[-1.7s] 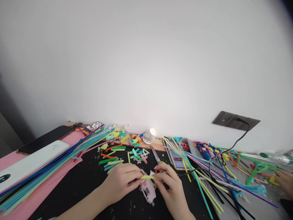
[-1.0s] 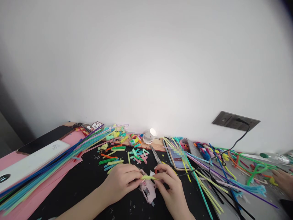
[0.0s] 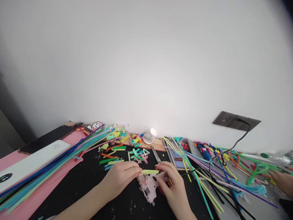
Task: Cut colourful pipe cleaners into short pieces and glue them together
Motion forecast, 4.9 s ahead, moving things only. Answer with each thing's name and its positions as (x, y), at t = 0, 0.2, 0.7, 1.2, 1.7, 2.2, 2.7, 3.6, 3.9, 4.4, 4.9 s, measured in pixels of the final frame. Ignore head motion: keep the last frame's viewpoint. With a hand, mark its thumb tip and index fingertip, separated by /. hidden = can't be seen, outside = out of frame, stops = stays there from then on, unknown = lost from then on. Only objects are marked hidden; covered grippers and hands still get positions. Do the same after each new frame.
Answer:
pink hot glue gun: (148, 188) (148, 188) (148, 188) (149, 183) (149, 180) (161, 170) (164, 170) (164, 170) (164, 170) (167, 171) (158, 178)
pair of short yellow-green pipe cleaners: (149, 172) (139, 156) (118, 153) stops
pair of short yellow-green pipe cleaners: (115, 161) (115, 161) (115, 161) (116, 161) (124, 152) (135, 164) (145, 176) (136, 170) (137, 173) (144, 177) (145, 180)
left hand: (139, 172)/(143, 173) (130, 158)/(134, 159) (112, 147)/(116, 146) (118, 158)/(118, 162) (121, 152)/(123, 154) (131, 162)/(138, 163) (140, 173)/(145, 178) (140, 173)/(143, 167) (140, 169)/(145, 173) (142, 176)/(141, 177) (146, 180)/(144, 182)
right hand: (160, 177)/(156, 169) (162, 175)/(159, 166) (164, 179)/(154, 171) (166, 190)/(149, 173) (166, 190)/(151, 170) (165, 176)/(161, 164) (163, 173)/(162, 165) (163, 174)/(162, 165) (163, 173)/(161, 164) (162, 172)/(160, 170) (154, 180)/(152, 175)

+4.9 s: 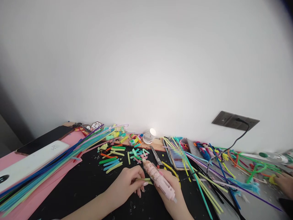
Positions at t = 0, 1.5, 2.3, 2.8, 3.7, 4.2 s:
pink hot glue gun: (158, 180) (170, 174) (171, 170) (159, 175) stops
pair of short yellow-green pipe cleaners: (145, 181) (151, 178) (142, 161) stops
left hand: (146, 181)/(144, 183) (145, 176)/(145, 185) (135, 165)/(139, 172) stops
right hand: (154, 180)/(152, 175) (161, 173)/(159, 171) (163, 173)/(161, 166) (157, 181)/(156, 181) (157, 180)/(154, 175) (157, 178)/(155, 172)

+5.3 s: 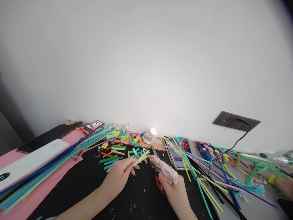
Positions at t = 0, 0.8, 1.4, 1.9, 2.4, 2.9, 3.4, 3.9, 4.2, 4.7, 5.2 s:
pink hot glue gun: (164, 169) (149, 184) (147, 197) stops
pair of short yellow-green pipe cleaners: (142, 158) (138, 151) (146, 160) (153, 177) (153, 179) (152, 177) (151, 177) (150, 178) stops
left hand: (135, 162)/(139, 168) (131, 157)/(135, 163) (137, 164)/(137, 174) (143, 177)/(143, 187) (144, 177)/(143, 186) (142, 176)/(142, 184) (142, 176)/(142, 183) (143, 174)/(141, 185) (144, 173)/(141, 187) (142, 182)/(146, 180) (141, 179)/(146, 179)
right hand: (160, 174)/(157, 166) (164, 192)/(150, 171) (166, 187)/(157, 168) (158, 180)/(155, 170) (157, 179)/(154, 178) (159, 178)/(155, 178) (158, 179)/(154, 178) (158, 181)/(153, 179) (158, 181)/(154, 180) (158, 180)/(153, 180) (158, 182)/(153, 182)

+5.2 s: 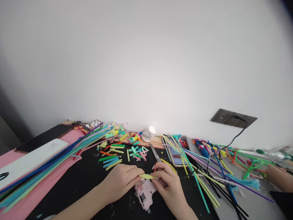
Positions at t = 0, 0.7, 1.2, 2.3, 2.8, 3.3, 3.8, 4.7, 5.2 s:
left hand: (140, 176)/(144, 176) (140, 176)/(144, 176) (140, 175)/(144, 176) (140, 174)/(143, 175) (139, 174)/(142, 176) (139, 174)/(142, 175) (139, 173)/(143, 175) (140, 174)/(141, 176) (140, 175)/(138, 179)

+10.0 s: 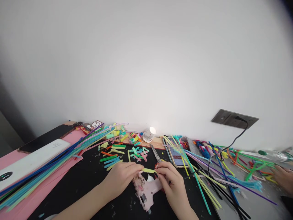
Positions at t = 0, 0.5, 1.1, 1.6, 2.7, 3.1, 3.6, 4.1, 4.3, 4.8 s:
pair of short yellow-green pipe cleaners: (148, 170) (149, 170) (128, 148) hidden (119, 147) stops
pair of short green pipe cleaners: (108, 159) (108, 159) hidden hidden (113, 150) (115, 145) (145, 174) (149, 178) (150, 174) (147, 174)
left hand: (138, 169)/(144, 170) (137, 169)/(144, 169) (120, 150)/(125, 151) unknown
right hand: (160, 172)/(154, 174) (159, 173)/(153, 171) (164, 169)/(157, 167) (164, 169)/(157, 168) (164, 169)/(157, 169) (163, 169)/(157, 170) (155, 177)/(151, 174) (156, 178)/(151, 180) (157, 177)/(154, 181) (157, 176)/(152, 180)

